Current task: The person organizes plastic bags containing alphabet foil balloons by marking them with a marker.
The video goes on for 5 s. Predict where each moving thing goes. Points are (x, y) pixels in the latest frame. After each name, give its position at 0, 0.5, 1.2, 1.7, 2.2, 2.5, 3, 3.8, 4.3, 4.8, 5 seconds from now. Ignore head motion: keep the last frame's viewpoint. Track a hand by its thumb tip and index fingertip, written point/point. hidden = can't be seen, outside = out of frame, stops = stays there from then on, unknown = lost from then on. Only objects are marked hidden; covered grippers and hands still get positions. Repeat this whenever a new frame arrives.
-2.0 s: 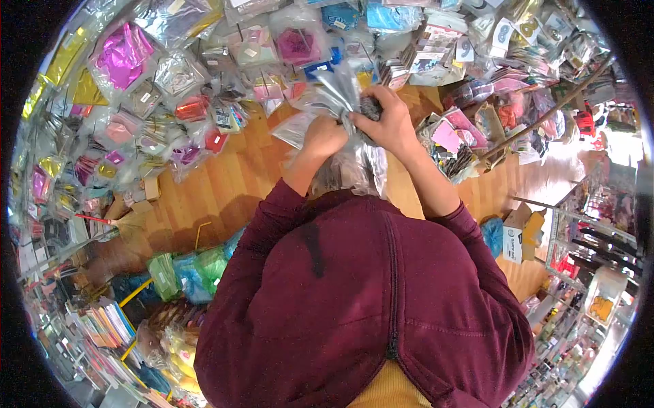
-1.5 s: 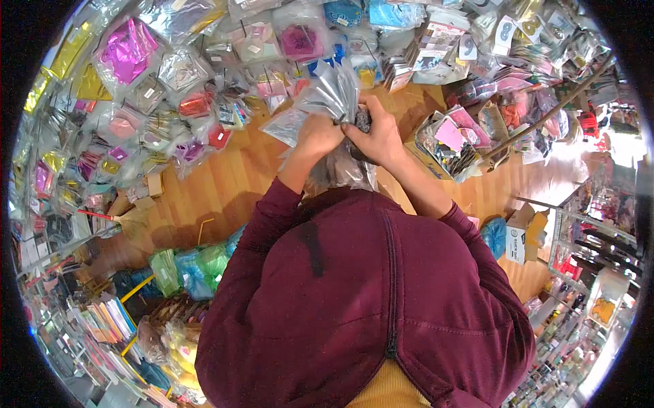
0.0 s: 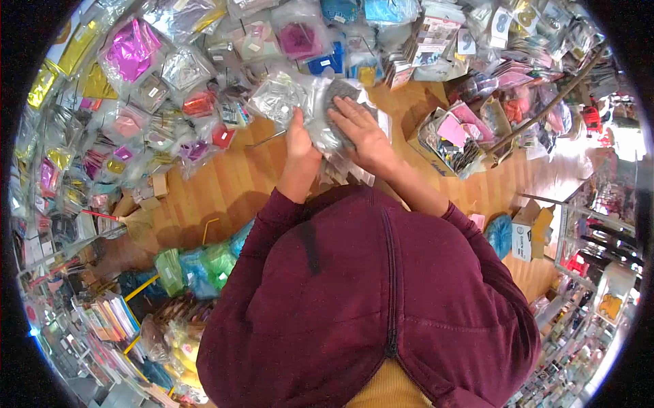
bundle of clear plastic bags of silver foil balloons: (317, 112) (315, 100) (363, 103) (366, 98) (327, 90) (318, 95) (314, 92) (385, 101) (362, 86) (356, 75) (360, 88)
dark gray cloth: (340, 102) (363, 83) (402, 96) (392, 87) (409, 136) (389, 142) (402, 132) (439, 161) (416, 141) (387, 92) (346, 63)
left hand: (297, 108)/(318, 99) (306, 98)/(320, 88) (341, 103)/(358, 92) (330, 93)/(351, 82) (283, 87)/(298, 77) (281, 91)/(298, 81) (285, 86)/(300, 83) (354, 76)/(367, 83) (325, 62)/(338, 70) (312, 71)/(335, 71) (321, 70)/(338, 74)
right hand: (349, 141)/(334, 112) (369, 110)/(359, 84) (411, 121)/(410, 95) (394, 119)/(385, 92) (406, 112)/(401, 124) (372, 121)/(373, 119) (388, 110)/(389, 110) (435, 131)/(435, 128) (408, 117)/(415, 109) (395, 51)/(390, 49) (345, 30)/(343, 32)

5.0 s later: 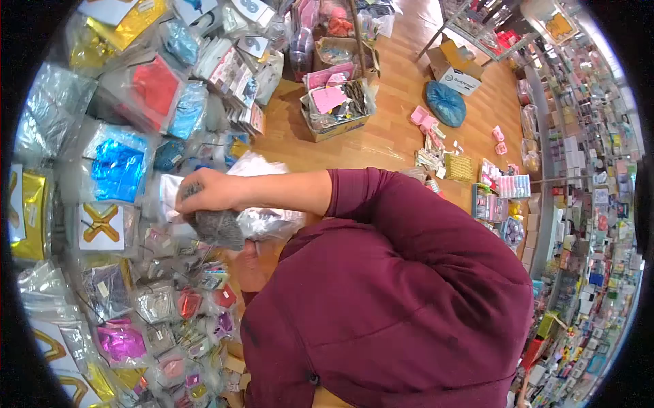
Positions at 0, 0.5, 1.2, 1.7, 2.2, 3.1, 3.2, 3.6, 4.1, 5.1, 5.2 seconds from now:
bundle of clear plastic bags of silver foil balloons: (240, 202) (207, 238) (195, 277) (206, 246) (214, 227) (224, 205) (223, 204) (245, 196) (250, 211) (209, 240) (210, 242)
dark gray cloth: (213, 219) (243, 239) (231, 266) (248, 215) (263, 187) (283, 173) (278, 169) (215, 195) (216, 178) (265, 168) (262, 166)
left hand: (210, 218)/(221, 201) (199, 242)/(219, 215) (216, 277)/(211, 266) (204, 264)/(211, 256) (214, 252)/(221, 240) (220, 234)/(220, 224) (219, 232)/(220, 224) (224, 225)/(232, 200) (234, 242)/(235, 219) (201, 270)/(199, 252) (203, 266)/(201, 252)
right hand: (183, 210)/(185, 205) (230, 244)/(213, 226) (214, 268)/(207, 261) (220, 210)/(207, 202) (230, 186)/(218, 181) (248, 165)/(244, 175) (248, 163)/(236, 173) (214, 192)/(194, 195) (215, 180)/(207, 183) (242, 168)/(231, 160) (239, 167)/(228, 161)

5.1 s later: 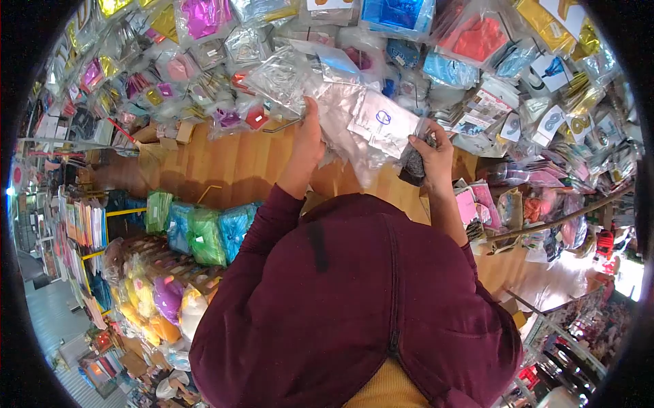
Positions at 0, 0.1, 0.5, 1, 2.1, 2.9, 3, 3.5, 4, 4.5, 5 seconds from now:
bundle of clear plastic bags of silver foil balloons: (337, 104) (335, 104) (339, 106) (334, 108) (333, 120) (314, 145) (320, 141) (345, 150) (318, 124) (318, 119) (318, 107)
dark gray cloth: (416, 160) (417, 157) (399, 97) (387, 145) (408, 170) (340, 101) (344, 99) (351, 127) (393, 74) (354, 91) (394, 151)
left hand: (306, 97)/(320, 93) (309, 98)/(320, 95) (324, 97)/(335, 92) (313, 102)/(327, 96) (315, 119)/(329, 121) (324, 150)/(323, 141) (309, 143)/(314, 136) (349, 148)/(350, 145) (286, 116)/(305, 109) (293, 118)/(310, 105) (274, 111)/(291, 97)
right hand: (415, 136)/(421, 125) (415, 133)/(419, 121) (402, 99)/(403, 73) (386, 151)/(385, 137) (417, 148)/(412, 150) (350, 75)/(339, 76) (348, 88)/(343, 79) (342, 118)/(338, 113) (396, 83)/(395, 69) (351, 113)/(348, 91) (406, 126)/(397, 135)

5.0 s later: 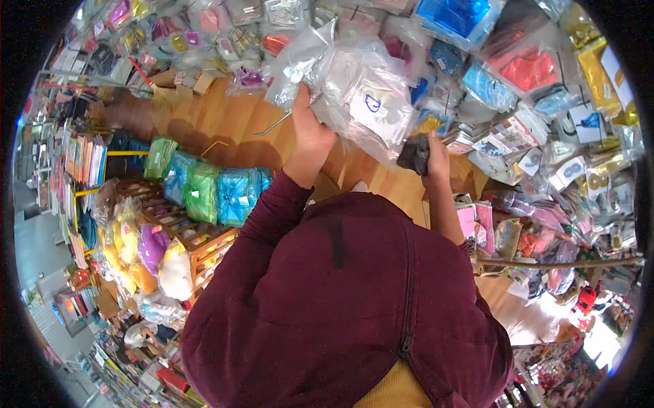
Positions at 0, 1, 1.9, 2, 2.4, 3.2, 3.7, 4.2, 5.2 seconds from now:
bundle of clear plastic bags of silver foil balloons: (349, 90) (372, 126) (383, 129) (367, 118) (359, 110) (370, 106) (399, 126) (416, 127) (375, 95)
dark gray cloth: (415, 154) (392, 89) (423, 96) (444, 76) (387, 100) (427, 177) (450, 179) (446, 197) (403, 74)
left hand: (303, 83)/(324, 72) (372, 137)/(373, 131) (368, 126)/(371, 120) (351, 109)/(365, 112) (325, 106)/(347, 96) (326, 94)/(347, 85) (356, 116)/(368, 110) (376, 97)/(389, 99) (357, 86)/(369, 100)
right hand: (433, 132)/(422, 139) (400, 55)/(390, 60) (424, 81)/(422, 82) (445, 75)/(443, 69) (384, 123)/(388, 101) (426, 158)/(423, 162) (454, 162)/(454, 153) (451, 178)/(450, 174) (419, 57)/(417, 54)

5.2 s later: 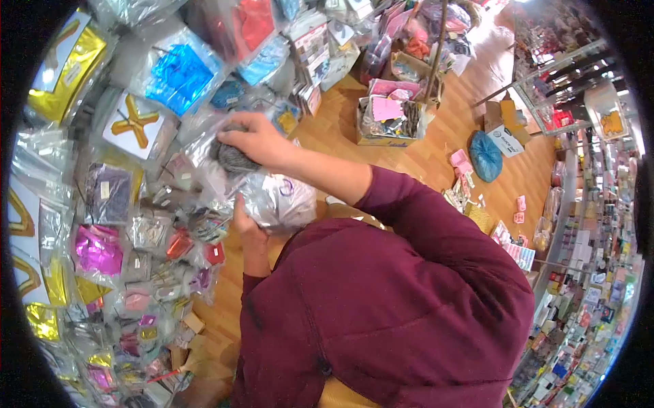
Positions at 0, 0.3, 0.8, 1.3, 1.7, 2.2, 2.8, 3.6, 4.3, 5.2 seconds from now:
bundle of clear plastic bags of silver foil balloons: (250, 182) (233, 168) (257, 201) (228, 224) (226, 248) (267, 265) (263, 245) (243, 253) (232, 257) (234, 241)
dark gray cloth: (237, 155) (242, 211) (248, 148) (213, 234) (270, 179) (284, 190) (279, 161) (280, 202) (273, 205) (242, 197)
left hand: (238, 193)/(252, 184) (226, 209)/(225, 193) (232, 214)/(246, 203) (209, 247)/(210, 223) (217, 284)/(214, 261) (262, 301)/(254, 277) (257, 288)/(251, 269) (237, 280)/(232, 256) (227, 284)/(222, 258) (237, 256)/(242, 238)
right hand: (224, 136)/(221, 136) (239, 223)/(214, 207) (238, 149)/(238, 146) (236, 241)/(214, 230) (250, 167)/(250, 178) (273, 203)/(273, 195) (261, 177)/(257, 177) (269, 214)/(268, 204) (259, 215)/(259, 206) (218, 201)/(214, 205)

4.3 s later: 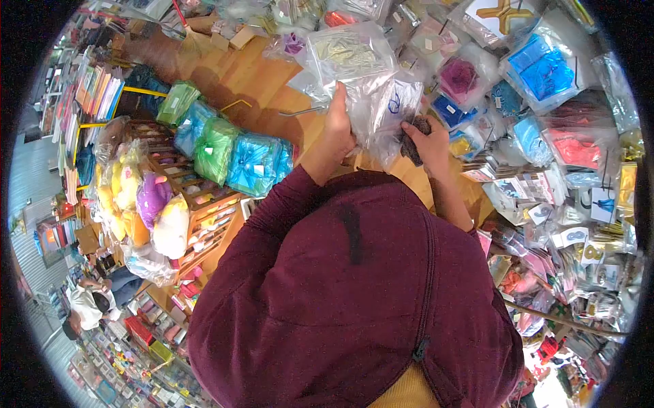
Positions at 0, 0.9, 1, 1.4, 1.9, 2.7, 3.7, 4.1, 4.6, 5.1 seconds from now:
bundle of clear plastic bags of silver foil balloons: (363, 90) (381, 94) (380, 93) (373, 86) (385, 91) (434, 165) (451, 135) (447, 128) (450, 131) (428, 118)
dark gray cloth: (414, 140) (439, 114) (430, 107) (414, 103) (452, 161) (463, 170) (447, 116) (452, 159) (473, 184) (453, 140)
left hand: (339, 82)/(365, 79) (360, 93)/(374, 100) (364, 95)/(375, 102) (369, 112)/(373, 112) (366, 71)/(383, 76) (437, 150)/(434, 161) (439, 102)/(450, 118) (437, 98)/(449, 110) (430, 85)/(442, 94) (412, 85)/(427, 95)
right hand: (406, 125)/(412, 125) (438, 87)/(431, 82) (435, 74)/(427, 70) (417, 74)/(414, 69) (462, 143)/(458, 142) (475, 160)/(475, 159) (421, 131)/(444, 118) (453, 156)/(465, 158) (485, 187)/(487, 185) (449, 138)/(465, 131)

